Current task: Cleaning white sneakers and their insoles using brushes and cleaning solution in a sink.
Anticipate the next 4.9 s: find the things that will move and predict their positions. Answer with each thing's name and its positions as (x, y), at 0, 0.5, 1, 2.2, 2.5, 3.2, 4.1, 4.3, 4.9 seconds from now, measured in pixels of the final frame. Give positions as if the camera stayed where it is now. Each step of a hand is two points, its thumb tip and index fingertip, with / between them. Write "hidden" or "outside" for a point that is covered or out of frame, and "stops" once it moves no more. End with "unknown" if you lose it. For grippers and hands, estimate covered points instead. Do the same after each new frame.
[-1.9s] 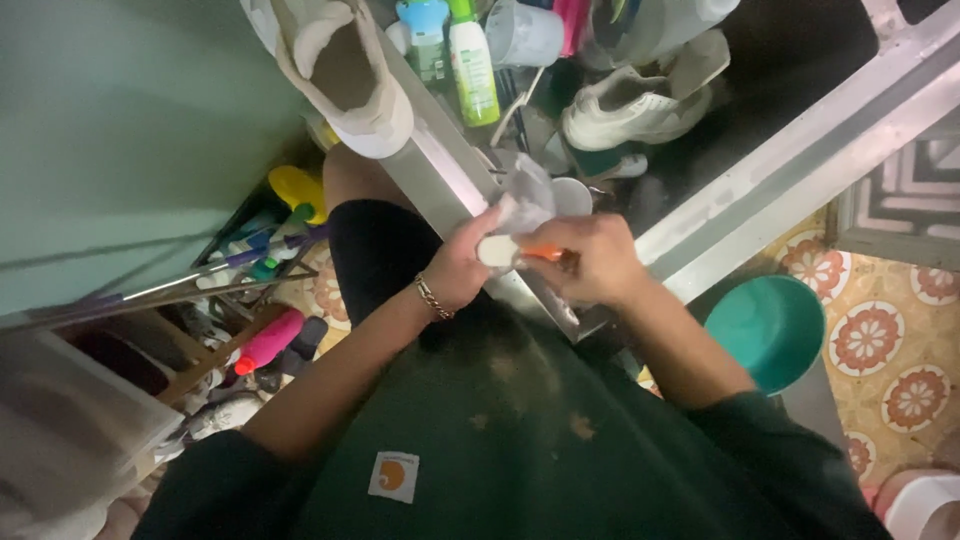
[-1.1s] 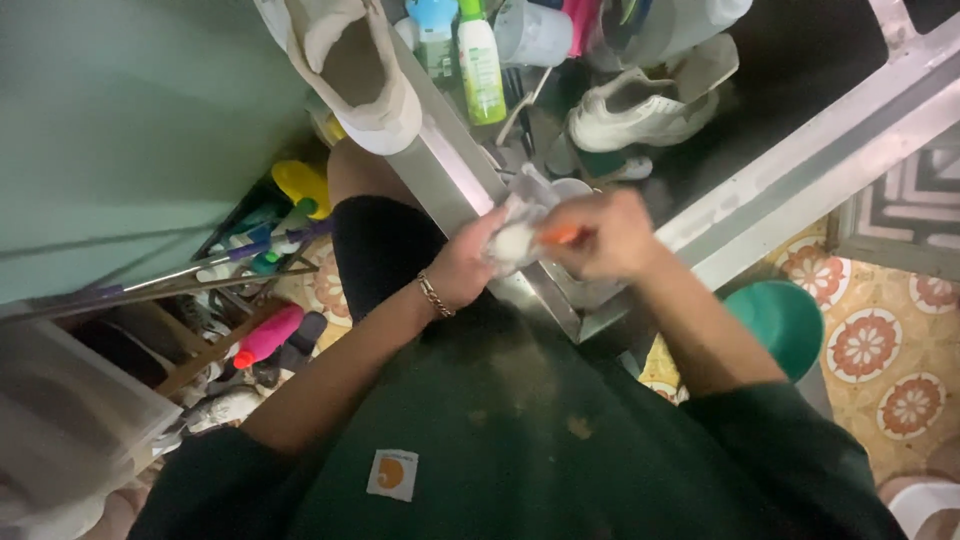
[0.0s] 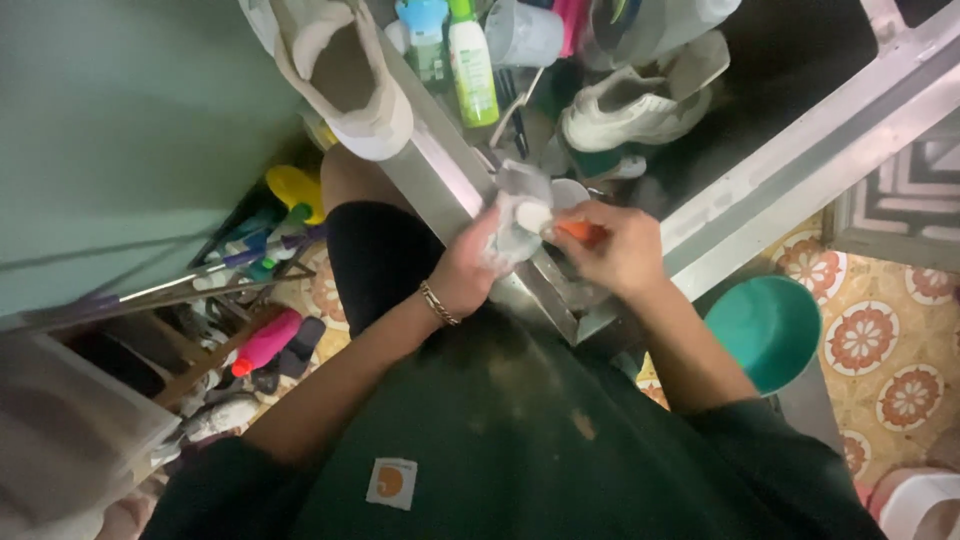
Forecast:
white insole: (518, 214) (518, 214) (516, 221) (508, 237) (505, 238) (502, 243) (503, 247) (508, 238) (501, 243)
orange and white scrub brush: (558, 225) (566, 232) (561, 233) (551, 225) (550, 218) (540, 222) (518, 231) (547, 195) (518, 229)
left hand: (516, 255)/(507, 202) (519, 257)/(510, 203) (516, 255)/(502, 207) (497, 272)/(496, 217) (500, 272)/(498, 218) (516, 268)/(498, 204) (506, 275)/(498, 211) (494, 267)/(492, 202) (495, 269)/(493, 216)
right hand: (553, 233)/(559, 221) (561, 241)/(567, 232) (555, 242)/(564, 235) (545, 234)/(556, 230) (542, 224)/(551, 221) (536, 235)/(540, 220) (516, 243)/(519, 234) (540, 206)/(551, 192) (514, 239)/(519, 229)

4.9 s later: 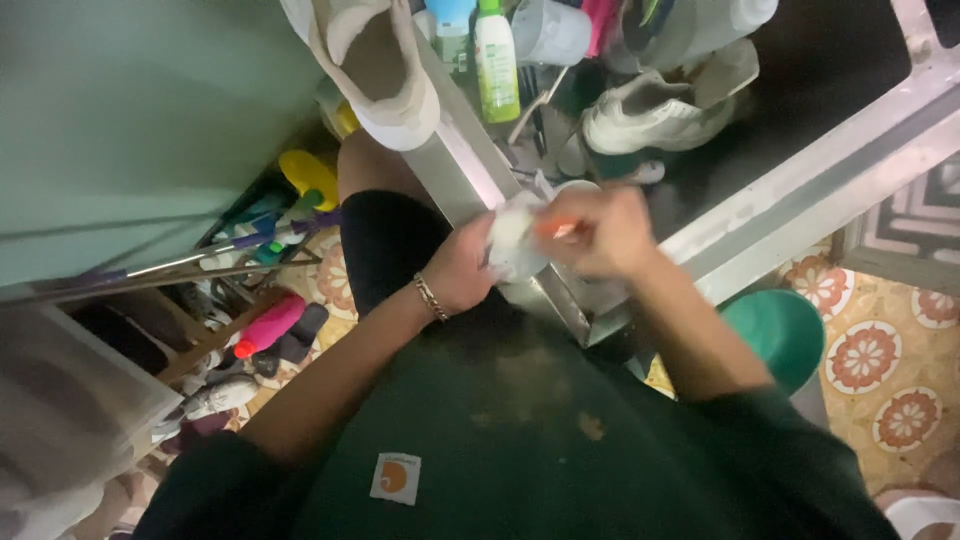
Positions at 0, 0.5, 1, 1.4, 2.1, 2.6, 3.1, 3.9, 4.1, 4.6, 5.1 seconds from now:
white insole: (519, 240) (520, 243) (522, 242) (520, 238) (516, 248) (520, 244) (520, 248) (522, 232) (540, 232) (591, 273) (511, 208)
orange and white scrub brush: (540, 226) (557, 219) (558, 214) (568, 206) (548, 230) (556, 219) (557, 220) (635, 182) (618, 223) (646, 257) (631, 218)
left hand: (512, 266)/(513, 212) (498, 275)/(500, 233) (508, 278)/(502, 233) (503, 282)/(502, 233) (495, 282)/(486, 231) (500, 270)/(504, 229) (508, 280)/(512, 233) (491, 265)/(478, 203) (528, 266)/(508, 187) (566, 170)/(541, 132) (469, 265)/(443, 232)
right hand: (536, 237)/(540, 227) (559, 231)/(558, 219) (551, 223)/(558, 217) (557, 215)/(565, 205) (541, 248)/(542, 228) (553, 225)/(555, 216) (553, 228)/(559, 220) (645, 187)/(634, 199) (591, 236)/(593, 253) (618, 281)/(635, 288) (625, 230)/(638, 205)

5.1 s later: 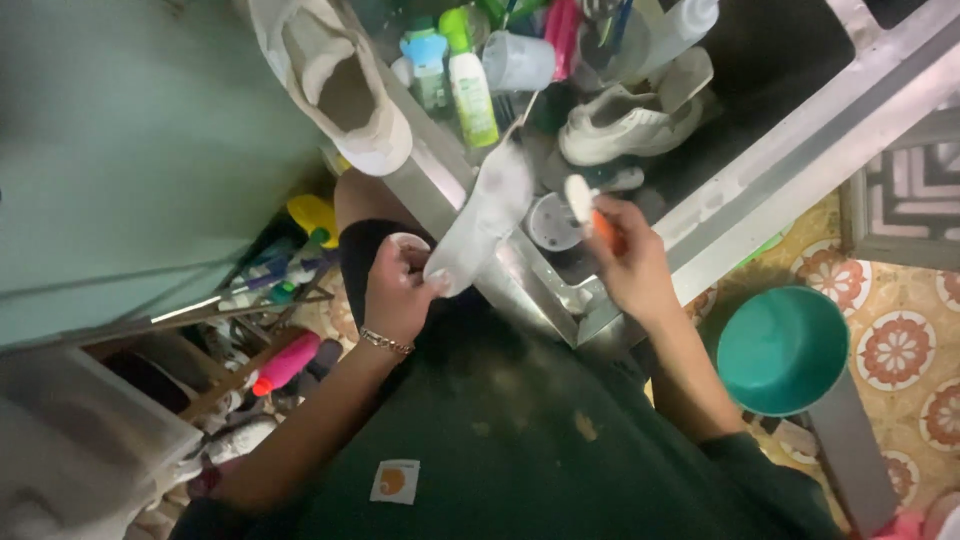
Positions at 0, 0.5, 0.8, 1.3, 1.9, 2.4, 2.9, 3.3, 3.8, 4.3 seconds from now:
orange and white scrub brush: (593, 216) (584, 210) (579, 206) (539, 245) (549, 218) (551, 213) (547, 208) (517, 255) (516, 260) (518, 266)
left hand: (449, 275)/(423, 246) (489, 290)/(470, 262) (470, 297)/(451, 270) (490, 274)/(492, 238) (497, 280)/(492, 243) (497, 272)/(494, 234) (501, 280)/(496, 236) (519, 269)/(503, 226) (522, 276)/(503, 225) (514, 293)/(495, 234)
right hand: (587, 228)/(598, 204) (544, 228)/(556, 226) (582, 220)/(581, 200) (548, 265)/(547, 244) (548, 228)/(548, 214) (549, 225)/(554, 208) (539, 221)/(543, 208) (510, 269)/(510, 253) (511, 269)/(513, 259) (511, 275)/(517, 264)

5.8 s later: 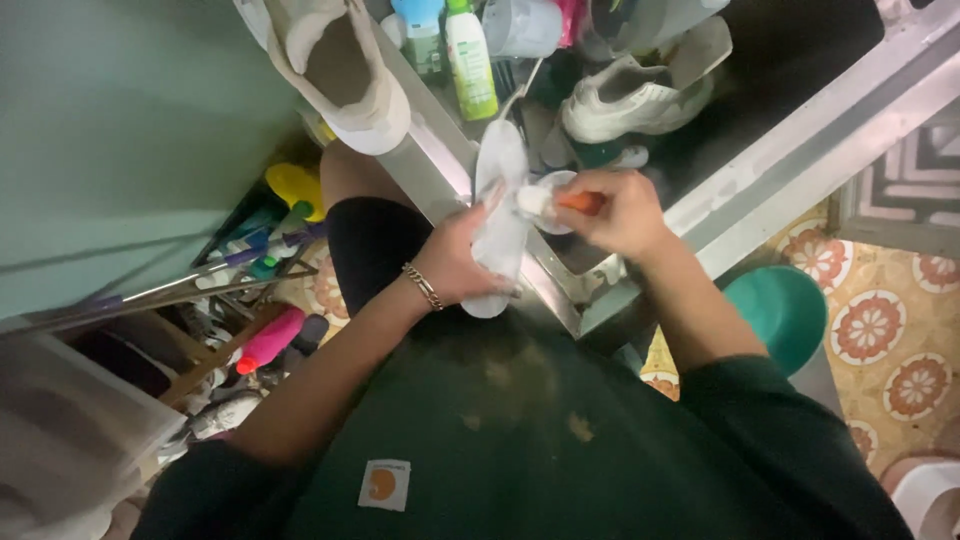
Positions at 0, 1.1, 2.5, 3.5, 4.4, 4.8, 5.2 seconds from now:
white insole: (498, 219) (495, 227) (495, 212) (533, 223) (502, 218) (503, 213) (499, 224)
orange and white scrub brush: (558, 201) (536, 205) (501, 233) (552, 177) (540, 225) (514, 264) (548, 214)
left hand: (521, 287)/(506, 184) (516, 300)/(503, 207) (509, 293)/(482, 190) (500, 204)/(476, 168) (490, 275)/(487, 218) stops
right hand: (550, 210)/(562, 200) (531, 219)/(531, 207) (500, 245)/(498, 226) (552, 195)/(530, 174) (542, 240)/(541, 217) (514, 278)/(511, 253) (548, 225)/(546, 206)

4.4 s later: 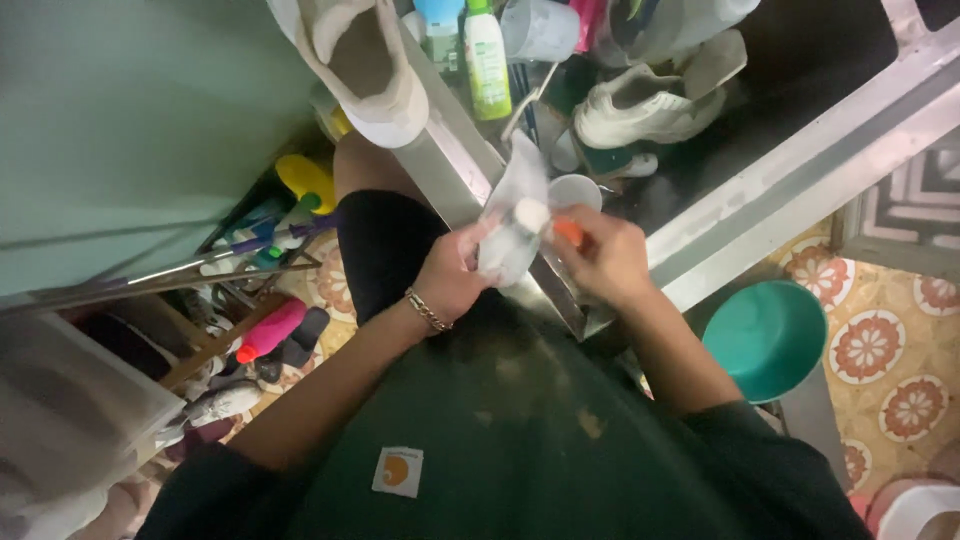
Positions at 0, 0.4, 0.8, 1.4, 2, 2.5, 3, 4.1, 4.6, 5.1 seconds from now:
white insole: (514, 214) (516, 209) (511, 221) (515, 208) (514, 206) (517, 207) (517, 204) (521, 200) (514, 192) (556, 166)
orange and white scrub brush: (552, 224) (525, 261) (560, 213) (540, 240) (543, 234) (539, 239) (523, 249) (558, 217) (559, 215) (606, 129)
left hand: (499, 270)/(500, 214) (499, 274)/(497, 212) (497, 277)/(495, 213) (508, 275)/(497, 204) (508, 270)/(493, 200) (516, 268)/(498, 198) (510, 265)/(496, 194) (510, 260)/(499, 178) (508, 256)/(496, 172) (542, 224)/(541, 122)
right hand: (553, 238)/(553, 215) (524, 275)/(522, 250) (560, 223)/(559, 204) (533, 251)/(531, 247) (540, 237)/(543, 234) (531, 250)/(533, 241) (519, 259)/(525, 260) (556, 225)/(579, 239) (553, 221)/(576, 230) (620, 107)/(567, 144)

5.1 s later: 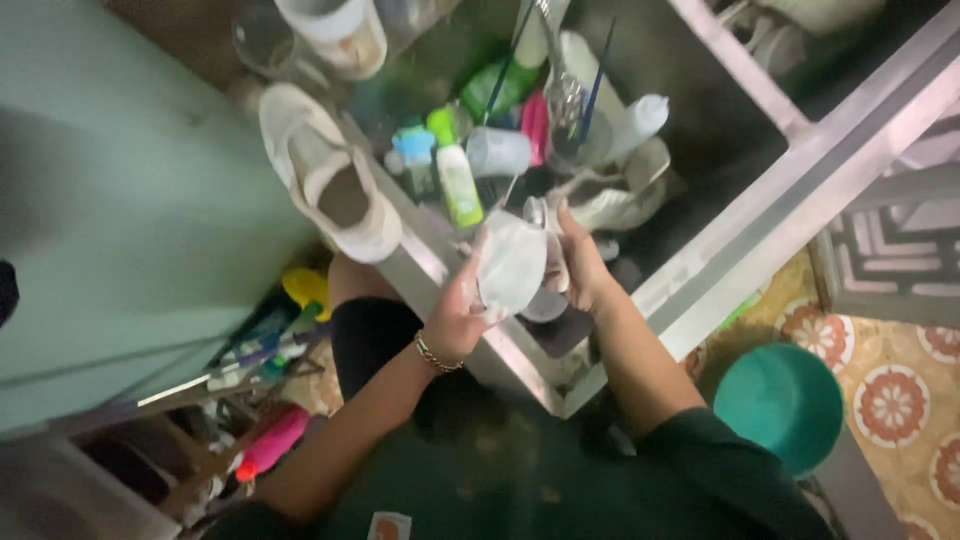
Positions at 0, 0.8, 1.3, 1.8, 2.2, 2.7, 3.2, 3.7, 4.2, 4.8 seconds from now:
white insole: (511, 262) (548, 205) (538, 201) (538, 196) (543, 195) (559, 168) (575, 145) (523, 117) (593, 131) (566, 192)
orange and white scrub brush: (552, 228) (589, 158) (587, 145) (591, 142) (585, 133) (616, 121) (624, 147) (630, 117) (738, 112) (606, 140)
left hand: (502, 313)/(491, 230) outside (576, 138)/(561, 143) (601, 123)/(582, 149) (550, 116)/(525, 121) (552, 118)/(544, 121) (564, 126)/(558, 80) (477, 67)/(465, 74) (531, 119)/(530, 124) outside
right hand: (558, 211)/(523, 242) (563, 178)/(572, 169) (557, 166)/(561, 159) (560, 161)/(560, 163) (566, 153)/(563, 152) (595, 128)/(591, 136) (607, 177)/(616, 168) (601, 143)/(607, 130) (689, 100)/(704, 106) (574, 166)/(573, 157)

